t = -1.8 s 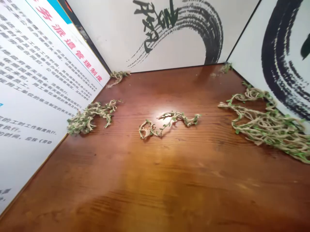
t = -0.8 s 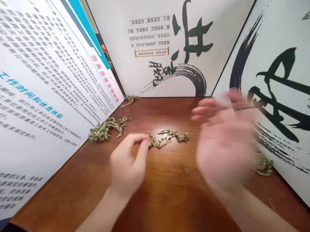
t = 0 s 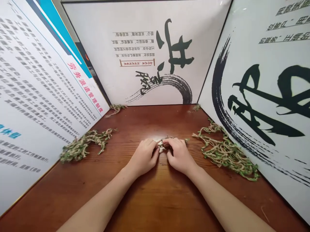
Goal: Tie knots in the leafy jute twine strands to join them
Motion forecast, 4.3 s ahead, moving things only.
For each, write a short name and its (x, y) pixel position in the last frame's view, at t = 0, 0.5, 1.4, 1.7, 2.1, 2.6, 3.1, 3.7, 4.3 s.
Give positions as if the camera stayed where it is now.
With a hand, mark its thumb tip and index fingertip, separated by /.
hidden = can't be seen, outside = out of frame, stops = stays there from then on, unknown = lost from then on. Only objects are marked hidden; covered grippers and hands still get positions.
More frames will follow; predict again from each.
left hand: (157, 147)/(157, 151) (158, 144)/(158, 146) (159, 145)/(155, 151) (161, 148)/(165, 148) (161, 146)/(164, 145) (158, 147)/(162, 146) (158, 146)/(157, 149) (161, 145)/(163, 145) (157, 146)/(161, 145)
right hand: (169, 150)/(162, 146) (167, 144)/(165, 145) (167, 142)/(166, 144) (166, 143)/(164, 144) (165, 146)/(161, 146) (163, 145)/(160, 147) (166, 141)/(165, 143) (164, 144)/(162, 147) (163, 146)/(159, 148)

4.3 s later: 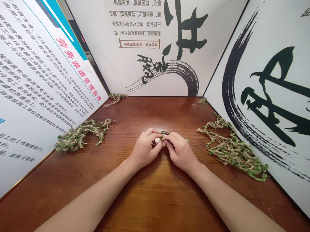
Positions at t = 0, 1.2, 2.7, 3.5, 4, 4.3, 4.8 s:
right hand: (166, 141)/(161, 143) (166, 141)/(166, 144) (167, 143)/(167, 146) (165, 141)/(166, 144) (164, 142)/(165, 144) (165, 141)/(166, 145) (165, 140)/(163, 142)

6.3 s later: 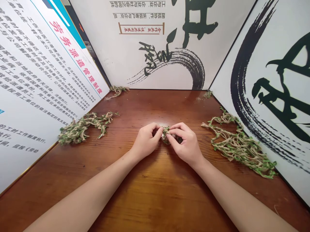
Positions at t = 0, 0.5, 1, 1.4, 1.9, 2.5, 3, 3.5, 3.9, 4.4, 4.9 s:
left hand: (163, 128)/(162, 135) (164, 130)/(164, 135) (162, 127)/(161, 133) (163, 128)/(162, 133) (160, 125)/(159, 132) (158, 121)/(156, 127) (166, 127)/(162, 133) (169, 138)/(167, 132) (164, 132)/(165, 127) (163, 131)/(163, 127) (161, 131)/(162, 128)
right hand: (168, 134)/(166, 137) (164, 136)/(169, 142) (166, 137)/(162, 141) (166, 137)/(170, 143) (165, 139)/(164, 145) (162, 157)/(152, 162) (168, 136)/(166, 125) (171, 135)/(164, 130) (170, 134)/(167, 135) (171, 133)/(169, 136) (174, 131)/(171, 134)

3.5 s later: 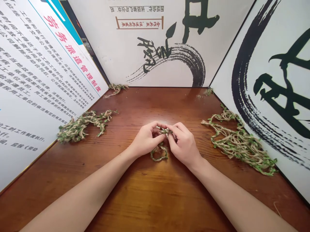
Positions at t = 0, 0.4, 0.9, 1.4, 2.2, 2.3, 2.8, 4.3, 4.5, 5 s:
short leafy jute twine strands: (163, 135) (163, 133) (163, 131) (163, 129) (166, 129) (165, 129) (165, 132) (171, 123) stops
left hand: (168, 135)/(166, 130) (163, 130)/(164, 124) (162, 128)/(163, 125) (160, 129)/(161, 126) (164, 128)/(164, 132) (165, 129)/(165, 131) (162, 139)/(168, 125) (167, 128)/(166, 137) (170, 128)/(172, 129) (169, 129)/(171, 129)
right hand: (170, 133)/(163, 127) (169, 132)/(166, 133) (171, 131)/(169, 133) (173, 129)/(171, 132) (175, 131)/(170, 119) (171, 134)/(164, 122) (174, 131)/(169, 123) (175, 125)/(176, 126) (173, 127)/(172, 127) (173, 127)/(170, 127)

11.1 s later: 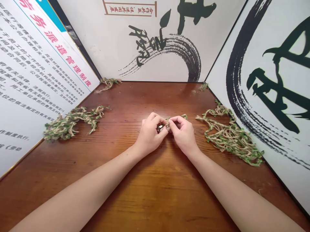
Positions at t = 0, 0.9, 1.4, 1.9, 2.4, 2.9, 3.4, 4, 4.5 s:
short leafy jute twine strands: (167, 122) (165, 119) (165, 122) (167, 122) (169, 123) (162, 120) (160, 121) stops
left hand: (165, 126)/(166, 127) (166, 127)/(166, 130) (168, 127)/(163, 131) (167, 134)/(167, 138) (172, 135)/(167, 142) (154, 113)/(155, 126) (146, 107)/(149, 120) (142, 107)/(147, 119) (145, 108)/(146, 115)
right hand: (168, 121)/(168, 124) (169, 120)/(168, 123) (169, 120)/(169, 122) (170, 119)/(170, 122) (171, 118)/(171, 121) (167, 120)/(167, 119) (166, 122)/(164, 122) (167, 123)/(164, 123) (162, 125)/(159, 125)

